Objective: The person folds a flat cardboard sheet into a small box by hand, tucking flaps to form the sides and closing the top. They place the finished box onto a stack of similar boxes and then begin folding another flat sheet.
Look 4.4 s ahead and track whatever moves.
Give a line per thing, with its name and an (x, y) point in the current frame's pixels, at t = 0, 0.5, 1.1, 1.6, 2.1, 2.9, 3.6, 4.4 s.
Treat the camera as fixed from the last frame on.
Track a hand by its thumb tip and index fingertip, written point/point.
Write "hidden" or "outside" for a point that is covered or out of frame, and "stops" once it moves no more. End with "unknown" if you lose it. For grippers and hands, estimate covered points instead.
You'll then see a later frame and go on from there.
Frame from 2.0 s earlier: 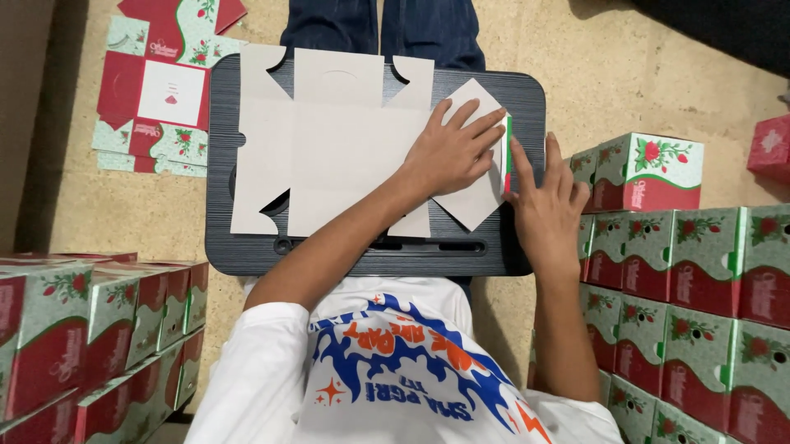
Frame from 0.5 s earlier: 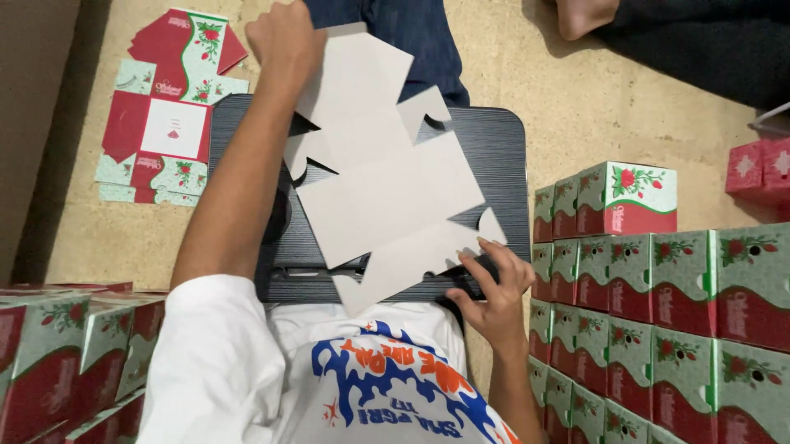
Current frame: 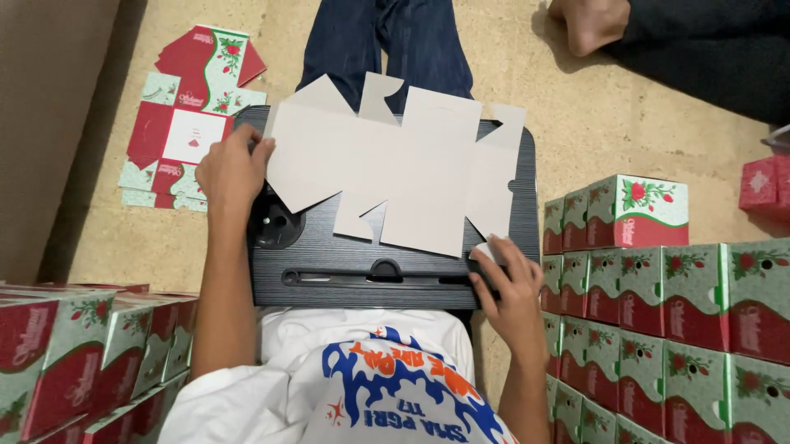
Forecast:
red and green floral cardboard box: (395, 163) (382, 169) (375, 163) (372, 165) (379, 166) (375, 169) (373, 169) (374, 176)
left hand: (269, 143)/(259, 145) (278, 163)/(253, 145) (405, 244)/(415, 229) (386, 228)/(407, 217) (406, 219)/(412, 210) (424, 211)/(427, 209) (426, 218)/(432, 212) (424, 250)/(428, 244)
right hand: (471, 275)/(472, 252) (487, 259)/(481, 247) (471, 253)/(474, 239) (490, 244)/(487, 241) (479, 242)/(471, 238) (464, 215)/(472, 206) (460, 220)/(462, 205) (439, 250)/(436, 246)

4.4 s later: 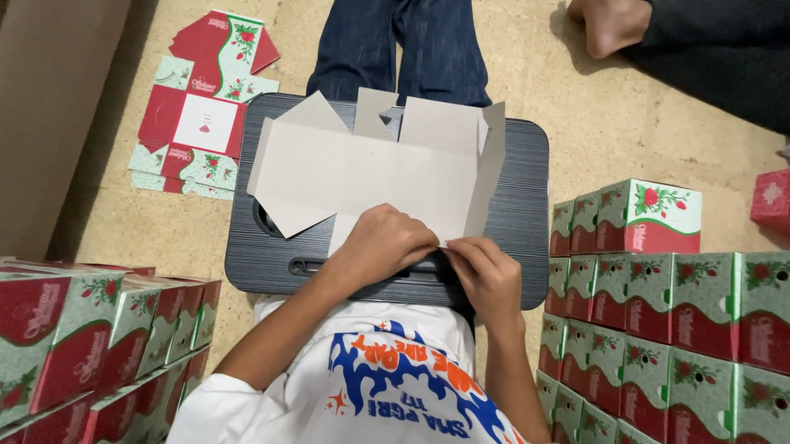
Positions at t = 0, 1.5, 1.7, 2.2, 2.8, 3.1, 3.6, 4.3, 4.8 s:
red and green floral cardboard box: (385, 170) (397, 205) (409, 221) (431, 217) (437, 202) (439, 208) (444, 215) (445, 215) (456, 206)
left hand: (432, 247)/(436, 242) (445, 227)/(440, 212) (447, 252)/(444, 235) (448, 249)/(459, 236) (466, 250)/(473, 208) (478, 254)/(469, 219) (474, 266)/(472, 244) (473, 269)/(474, 268) (475, 268)/(475, 281)
right hand: (448, 247)/(445, 243) (495, 299)/(461, 264) (533, 292)/(485, 259) (562, 287)/(527, 267) (516, 282)/(515, 291) (520, 275)/(516, 288) (515, 266)/(515, 278) (514, 258)/(515, 273) (512, 266)/(496, 271)

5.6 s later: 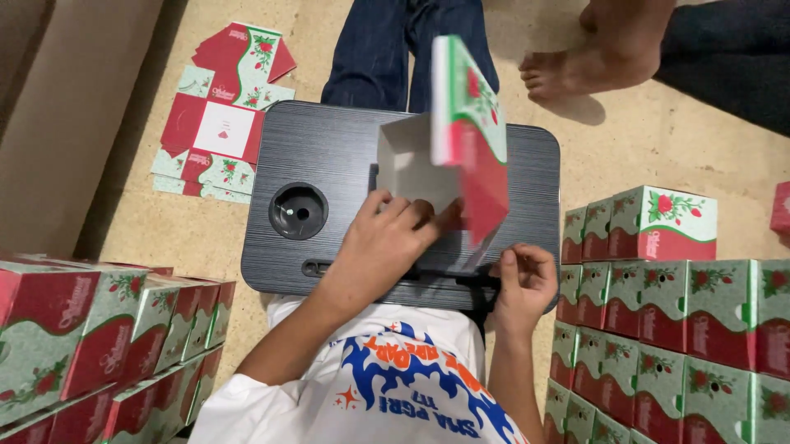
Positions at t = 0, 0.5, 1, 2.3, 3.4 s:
red and green floral cardboard box: (449, 173) (473, 187) (474, 184) (509, 177) (557, 195)
left hand: (428, 228)/(443, 224) (422, 239)/(422, 229) (426, 223)/(419, 220) (462, 211)/(446, 205) (273, 149)/(254, 159)
right hand: (508, 251)/(519, 254) (508, 248)/(523, 243) (520, 225)/(529, 214) (501, 208)/(508, 189) (515, 250)/(510, 237)

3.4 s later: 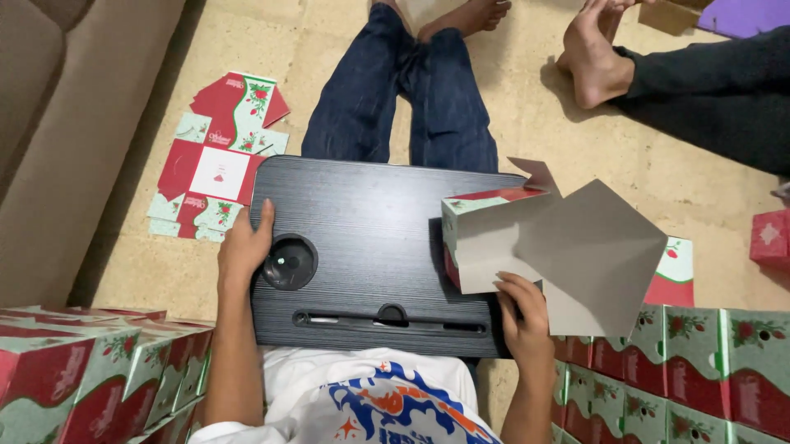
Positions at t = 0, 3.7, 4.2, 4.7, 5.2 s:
red and green floral cardboard box: (541, 243) hidden (640, 415) (615, 337) (595, 272)
black lap desk: (397, 255) (434, 300) (432, 303) (416, 289) (423, 250)
left hand: (269, 202)/(250, 208) (245, 219)/(245, 229) (230, 223)/(233, 244) (242, 223)/(239, 241) (294, 188)/(273, 194)

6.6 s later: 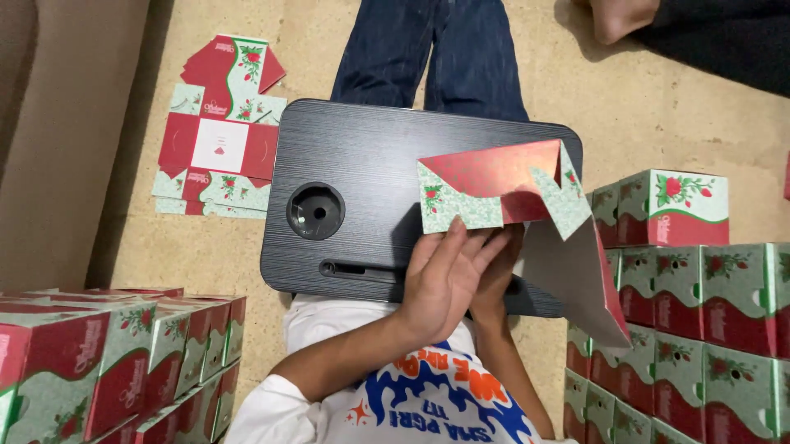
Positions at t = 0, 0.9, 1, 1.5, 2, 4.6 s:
red and green floral cardboard box: (516, 197) (473, 176) (470, 177) (478, 192) (478, 193) (485, 210)
left hand: (463, 222)/(473, 243) (433, 237)/(437, 228) (436, 239)/(440, 230) (454, 241)/(460, 231) (453, 238)/(456, 228) outside
right hand: (469, 239)/(479, 218) (497, 242)/(503, 252) (495, 244)/(498, 256) (492, 249)/(494, 260) (477, 246)/(488, 262) (450, 265)/(463, 240)

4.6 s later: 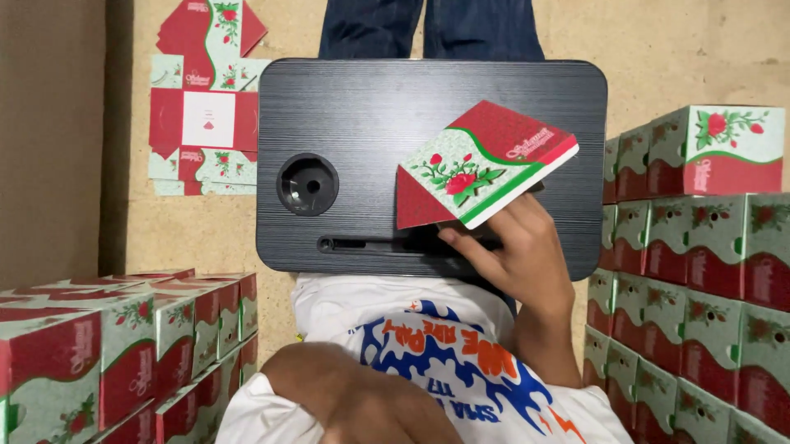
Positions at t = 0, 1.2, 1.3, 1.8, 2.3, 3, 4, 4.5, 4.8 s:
red and green floral cardboard box: (485, 166) (470, 140) (464, 138) (456, 138) (457, 137) (455, 138) stops
left hand: outside (403, 163)/(419, 127) (403, 158)/(415, 126) (399, 157)/(407, 130) (402, 156)/(409, 129) (396, 156)/(405, 126) (394, 157)/(403, 127) stops
right hand: (448, 232)/(462, 203) (530, 144)/(536, 105) (524, 146)/(530, 106) (514, 143)/(518, 112) (514, 142)/(517, 111) (517, 146)/(518, 113) (515, 148)/(516, 120) stops

